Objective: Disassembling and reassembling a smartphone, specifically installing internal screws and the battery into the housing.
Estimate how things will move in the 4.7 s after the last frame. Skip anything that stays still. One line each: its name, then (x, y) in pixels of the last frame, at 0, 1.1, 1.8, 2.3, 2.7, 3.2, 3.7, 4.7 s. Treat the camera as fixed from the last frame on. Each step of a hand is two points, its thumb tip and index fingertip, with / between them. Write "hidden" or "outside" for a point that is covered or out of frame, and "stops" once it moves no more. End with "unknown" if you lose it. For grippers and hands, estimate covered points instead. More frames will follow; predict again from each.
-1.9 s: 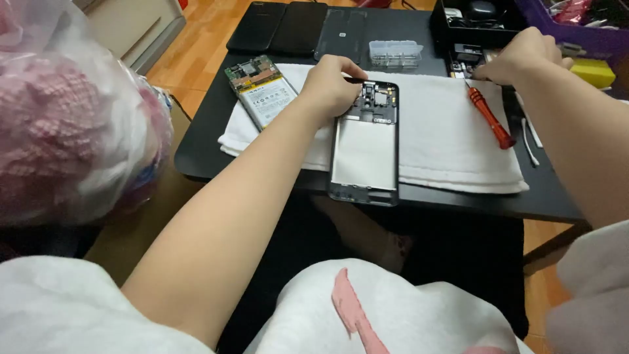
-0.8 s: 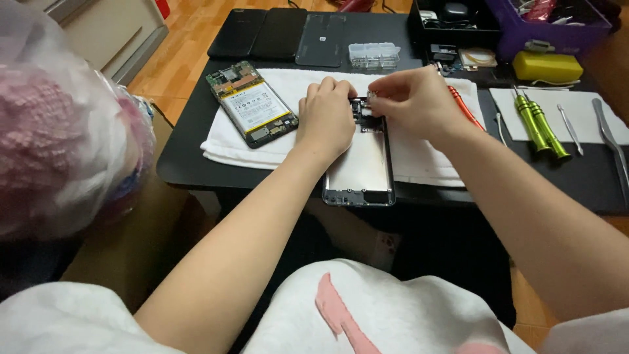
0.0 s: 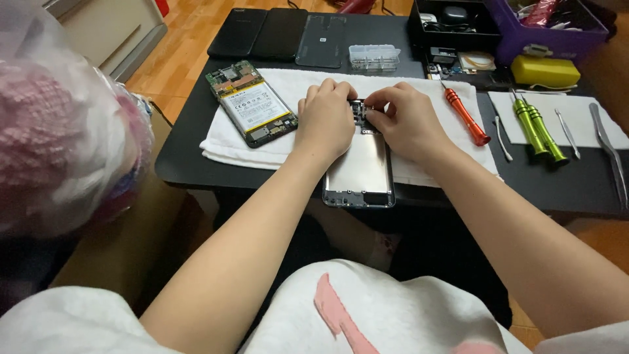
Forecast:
right hand: (372, 113)/(368, 101) (370, 116)/(367, 104) (363, 123)/(365, 109) (370, 121)/(368, 107) (368, 119)/(370, 104) (370, 114)/(371, 106) (358, 125)/(371, 113) (363, 101)/(370, 105)

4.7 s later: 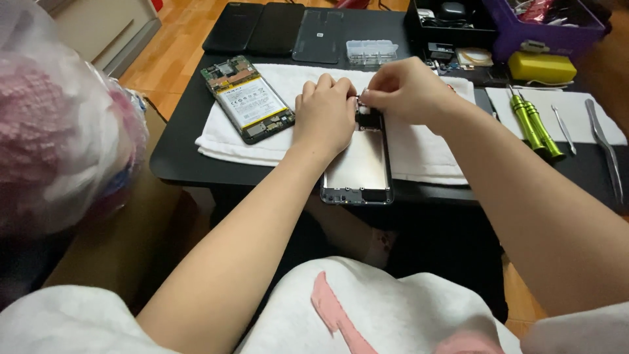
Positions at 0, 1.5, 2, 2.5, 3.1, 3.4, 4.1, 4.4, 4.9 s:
right hand: (362, 97)/(369, 101) (367, 121)/(365, 105) (366, 118)/(367, 102) (371, 119)/(365, 101) (366, 113)/(372, 109) (371, 117)/(373, 107) stops

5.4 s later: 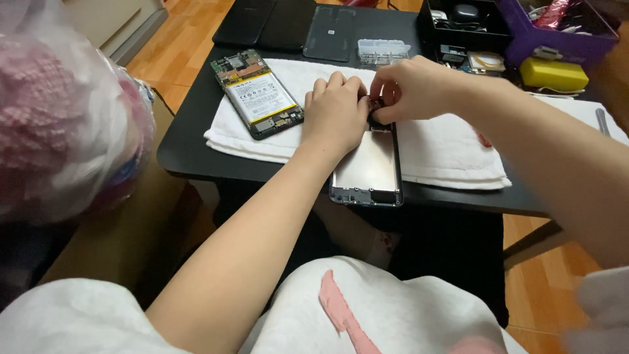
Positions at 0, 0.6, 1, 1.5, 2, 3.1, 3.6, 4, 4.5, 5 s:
black phone housing with silver inner plate: (367, 152) (368, 151) (368, 151) (368, 151) (368, 151) (367, 151) (368, 151) (368, 151) (365, 150) (407, 124)
red precision screwdriver: (483, 139) (483, 139) (483, 139) (483, 139) (483, 139) (483, 139) (483, 139) (483, 139) (483, 139) (476, 105)
small metal bracket: (375, 103) (374, 104) (375, 104) (375, 104) (375, 104) (376, 104) (377, 105) (381, 105) (381, 109) (363, 110)
left hand: (366, 96)/(361, 97) (359, 95)/(361, 94) (357, 94)/(362, 95) (359, 96)/(362, 94) (359, 95)/(362, 95) (368, 98)/(363, 95) (373, 100)/(365, 95) (373, 99)/(366, 95) (376, 101)/(369, 95) (351, 107)/(337, 109)
right hand: (380, 118)/(377, 104) (376, 114)/(379, 107) (378, 119)/(377, 104) (375, 114)/(380, 108) (375, 115)/(380, 111) (395, 116)/(380, 101) (403, 114)/(385, 112) (401, 114)/(386, 109) (399, 141)/(402, 146) (397, 99)/(395, 98)

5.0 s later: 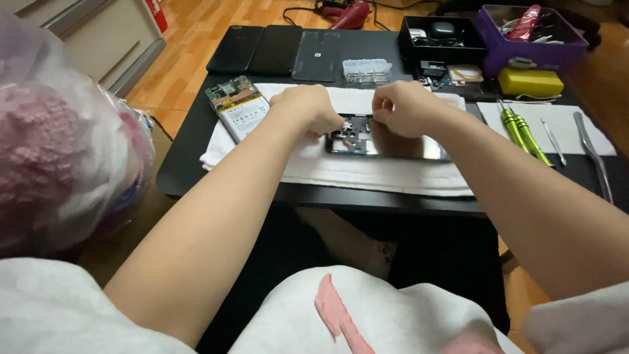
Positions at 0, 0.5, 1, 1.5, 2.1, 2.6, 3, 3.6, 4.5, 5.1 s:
black phone housing with silver inner plate: (389, 138) (392, 136) (392, 135) (400, 135) (403, 136) (406, 135) stops
red precision screwdriver: (442, 107) (442, 99) (446, 98) (425, 101) (404, 85) (389, 141) (386, 157) (384, 162) (387, 162) (401, 160)
small metal bracket: (347, 127) (349, 127) (350, 127) (356, 126) (363, 127) hidden hidden hidden hidden hidden
left hand: (335, 125)/(323, 128) (342, 126)/(323, 132) (342, 122)/(320, 128) (339, 122)/(329, 126) (358, 120)/(336, 125) (357, 115)/(332, 119) (357, 121)/(337, 133) (352, 123)/(334, 132) (351, 129)/(335, 138) (380, 95)/(369, 81)
right hand: (379, 115)/(377, 114) (432, 105)/(436, 98) (444, 102)/(445, 94) (443, 77)/(413, 67) (408, 92)/(412, 75) (374, 115)/(385, 113) (373, 129)/(378, 132) (380, 139)/(375, 136) stops

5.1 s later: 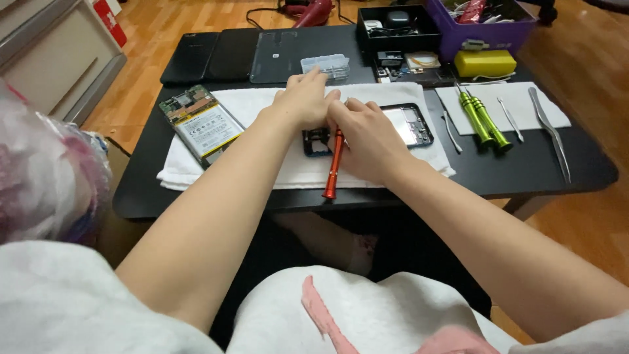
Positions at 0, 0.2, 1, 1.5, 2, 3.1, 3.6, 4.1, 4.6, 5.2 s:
red precision screwdriver: (336, 160) (334, 161) (335, 161) (335, 161) (334, 161) (333, 165) (332, 164) (332, 164) (336, 159) (359, 144)
left hand: (337, 91)/(326, 77) (337, 86)/(320, 76) (327, 85)/(317, 87) (313, 89)/(314, 92) (313, 91)/(323, 81) (313, 90)/(319, 77) (311, 89)/(316, 75) (310, 90)/(315, 71) (324, 66)/(323, 68) (309, 96)/(302, 86)
right hand: (339, 140)/(333, 132) (342, 140)/(332, 133) (339, 139)/(336, 130) (339, 136)/(340, 131) (339, 133)/(339, 130) (338, 136)/(338, 131) (336, 136)/(338, 131) (333, 136)/(339, 131) (325, 132)/(340, 130) (318, 122)/(331, 102)

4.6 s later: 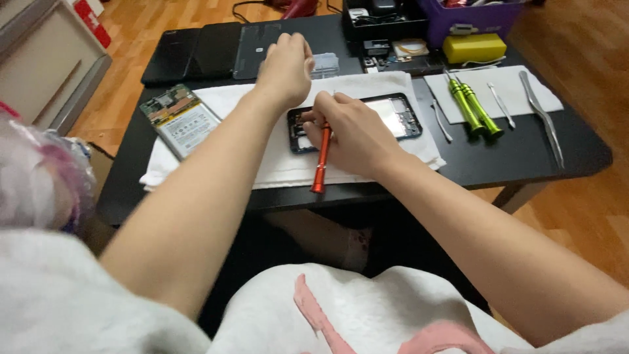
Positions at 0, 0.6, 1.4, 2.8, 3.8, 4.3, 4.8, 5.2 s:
red precision screwdriver: (323, 154) (345, 139) (340, 139) (351, 127) (351, 72) (358, 62) (353, 48) (333, 46)
left hand: (309, 59)/(308, 60) (294, 90)/(286, 80) (300, 98)/(308, 80) (302, 100)/(311, 86) (293, 90)/(295, 76) (307, 99)/(305, 91) (307, 96)/(307, 94) (285, 64)/(317, 109)
right hand: (311, 127)/(326, 125) (301, 118)/(314, 96) (302, 120)/(313, 115) (301, 106)/(317, 113) (299, 77)/(324, 76) (317, 55)/(324, 75) (307, 61)/(322, 69) (303, 74)/(324, 75)

